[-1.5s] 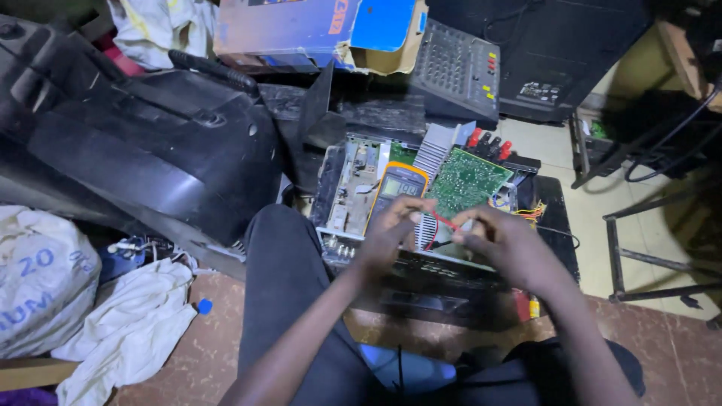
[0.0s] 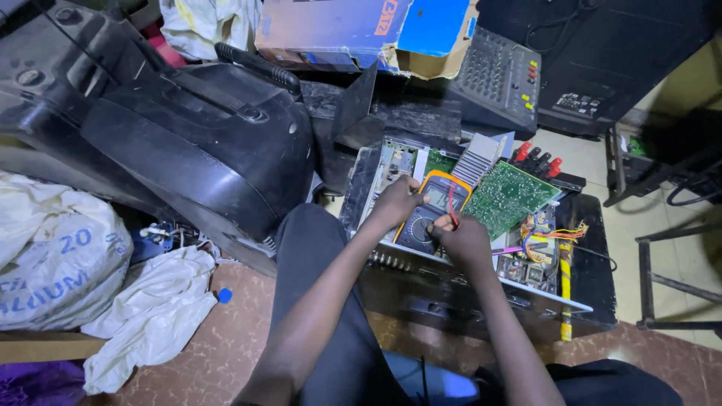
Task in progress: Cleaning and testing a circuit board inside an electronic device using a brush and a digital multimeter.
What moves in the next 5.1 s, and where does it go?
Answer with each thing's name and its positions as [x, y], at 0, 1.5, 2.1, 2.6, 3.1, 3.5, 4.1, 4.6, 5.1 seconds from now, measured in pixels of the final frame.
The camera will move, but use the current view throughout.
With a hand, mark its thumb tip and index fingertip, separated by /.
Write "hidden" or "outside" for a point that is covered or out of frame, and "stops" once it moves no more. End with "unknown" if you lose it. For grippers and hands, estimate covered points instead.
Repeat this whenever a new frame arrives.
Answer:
red multimeter probe: [455, 219] [432, 211] [430, 209] [525, 212] [491, 213] [461, 219] [464, 219] [467, 225] [475, 244]
thin black multimeter lead: [413, 189] [413, 189] [413, 190] [400, 181] [416, 192] [427, 209] [432, 210] [431, 214] [440, 227]
left hand: [430, 198]/[420, 189] [426, 205]/[415, 193] [426, 203]/[416, 192] [411, 182]/[407, 178] [425, 195]/[428, 187] [434, 207]/[439, 201] [442, 210]/[447, 204] [437, 215]/[442, 209] [443, 225]/[447, 220]
right hand: [432, 233]/[435, 231] [423, 227]/[428, 234] [423, 224]/[432, 232] [508, 208]/[497, 191] [505, 214]/[487, 223] [469, 222]/[463, 226] [473, 225]/[463, 228] [478, 233]/[466, 225] [458, 232]/[462, 226]

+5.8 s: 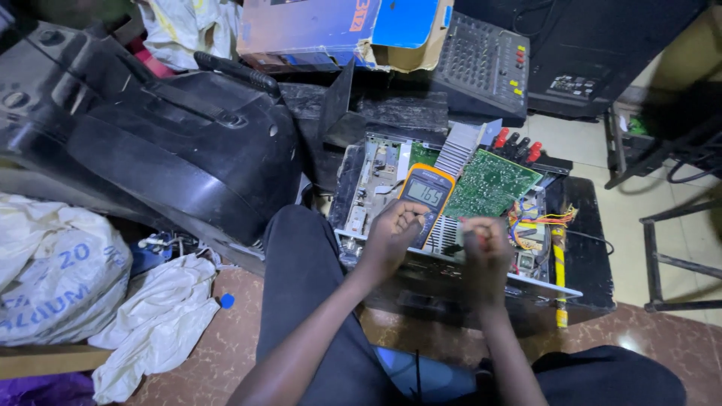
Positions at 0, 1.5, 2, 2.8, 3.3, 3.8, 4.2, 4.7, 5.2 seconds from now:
red multimeter probe: [478, 233] [540, 217] [543, 215] stops
thin black multimeter lead: [416, 215] [508, 197] [514, 201] stops
left hand: [421, 218]/[426, 212] [514, 205]/[512, 188] [519, 200]/[511, 199] [521, 202]/[510, 204] [521, 202]/[511, 202] [520, 200]/[510, 202] [521, 201]/[510, 202] [522, 201]/[511, 203] [523, 200]/[513, 197]
right hand: [464, 226]/[461, 224] [533, 205]/[531, 203] [531, 200]/[531, 197] stops

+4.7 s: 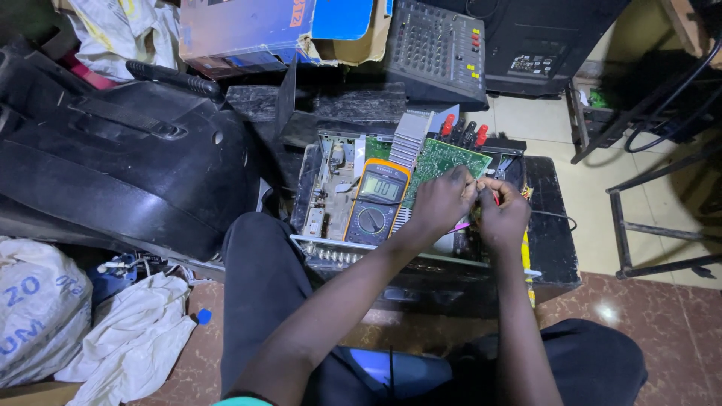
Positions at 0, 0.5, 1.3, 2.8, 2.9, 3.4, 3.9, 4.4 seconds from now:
red multimeter probe: [496, 196] [496, 194] [495, 197] [453, 157] stops
thin black multimeter lead: [472, 184] [472, 183] [471, 184] [427, 157] [427, 157] [421, 155] stops
green circuit board with heatsink: [449, 167] [449, 167] [449, 167] [439, 178] stops
left hand: [475, 186]/[464, 189] [477, 185]/[469, 183] [475, 188]/[466, 188] [433, 155]/[427, 155] [432, 153]/[426, 154] [426, 151]/[422, 152] stops
right hand: [481, 185]/[479, 181] [483, 184]/[481, 181] [481, 185]/[481, 182] [445, 152]/[445, 147] stops

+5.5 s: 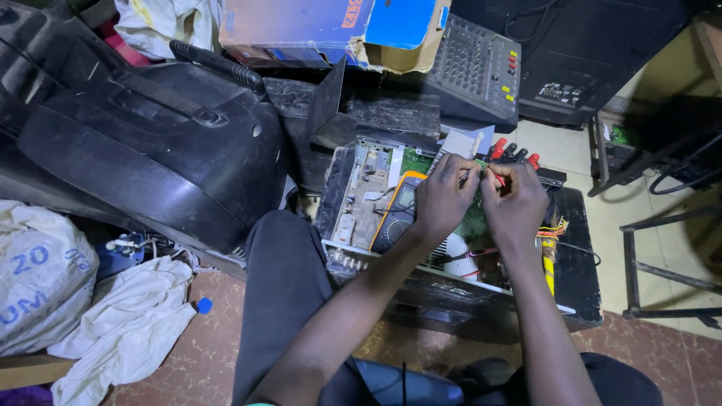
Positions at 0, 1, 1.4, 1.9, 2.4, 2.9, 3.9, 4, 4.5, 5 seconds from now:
red multimeter probe: [498, 178] [497, 179] [497, 180] [507, 236] [527, 227] [530, 219] [505, 167] [493, 163] [508, 181] [558, 161]
thin black multimeter lead: [468, 174] [468, 173] [468, 174] [440, 228] hidden hidden hidden hidden hidden hidden
green circuit board with heatsink: [477, 200] [477, 199] [477, 200] [486, 199] [495, 205] [483, 198] [478, 199] [472, 205] [478, 204] [499, 201]
left hand: [476, 169]/[470, 168] [475, 170]/[471, 168] [474, 170]/[470, 168] [443, 234]/[449, 229] [491, 192]/[515, 151] [476, 177]/[480, 157] [418, 207]/[399, 198] [415, 206]/[399, 197] [399, 197]/[387, 192] [385, 192]/[373, 185]
right hand: [490, 174]/[494, 170] [489, 174]/[492, 171] [488, 173]/[492, 170] [494, 230]/[498, 235] [540, 223]/[528, 218] [503, 216]/[506, 222] [492, 174]/[498, 156] [481, 175]/[492, 144] [499, 192]/[502, 176] [530, 174]/[541, 163]

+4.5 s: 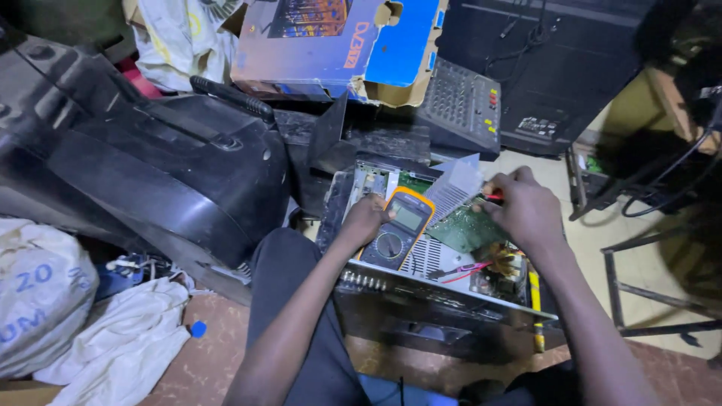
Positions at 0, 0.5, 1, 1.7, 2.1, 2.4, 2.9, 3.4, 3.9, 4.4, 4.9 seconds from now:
red multimeter probe: [494, 198] [536, 182] [541, 206] [535, 236] [514, 260] [502, 276] [505, 270] [524, 238] [515, 253] [507, 250] [504, 249]
green circuit board with heatsink: [468, 220] [487, 217] [471, 219] [485, 219] [483, 237] [477, 241] [482, 237] [488, 221] [481, 219] stops
left hand: [397, 213]/[385, 209] [384, 210]/[373, 204] [377, 214]/[372, 213] [472, 177]/[455, 159] [482, 220]/[463, 183] [472, 248]/[445, 209] [465, 233]/[446, 201] [472, 237]/[468, 231] [470, 225]/[471, 221] [478, 221]/[473, 219] [479, 222]/[474, 220]
right hand: [487, 208]/[489, 194] [512, 193]/[522, 183] [520, 201]/[540, 190] [513, 232]/[510, 222] [493, 249]/[496, 238] [481, 269]/[481, 257] [485, 260]/[486, 250] [504, 231]/[507, 225] [515, 245]/[515, 242] [500, 237]/[502, 234] [496, 235]/[499, 233]

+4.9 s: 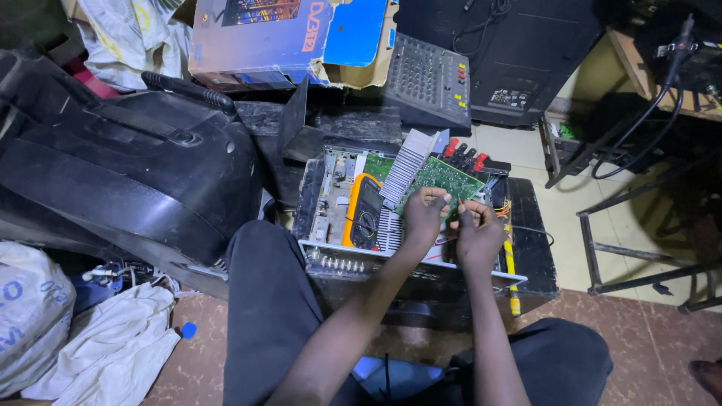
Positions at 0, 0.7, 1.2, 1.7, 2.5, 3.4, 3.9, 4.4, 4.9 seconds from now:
orange and grey digital multimeter: [363, 213] [363, 213] [366, 215] [363, 209] [379, 214] [390, 217] stops
thin black multimeter lead: [441, 201] [428, 196] hidden hidden hidden hidden [366, 195] [428, 197] [440, 205]
left hand: [448, 196]/[443, 194] [435, 192]/[431, 190] [367, 200]/[355, 199] [356, 191]/[352, 200] [375, 200]/[372, 204] [387, 211]/[375, 207] [385, 197]/[368, 195] [426, 197]/[432, 190] [442, 200]/[446, 196]

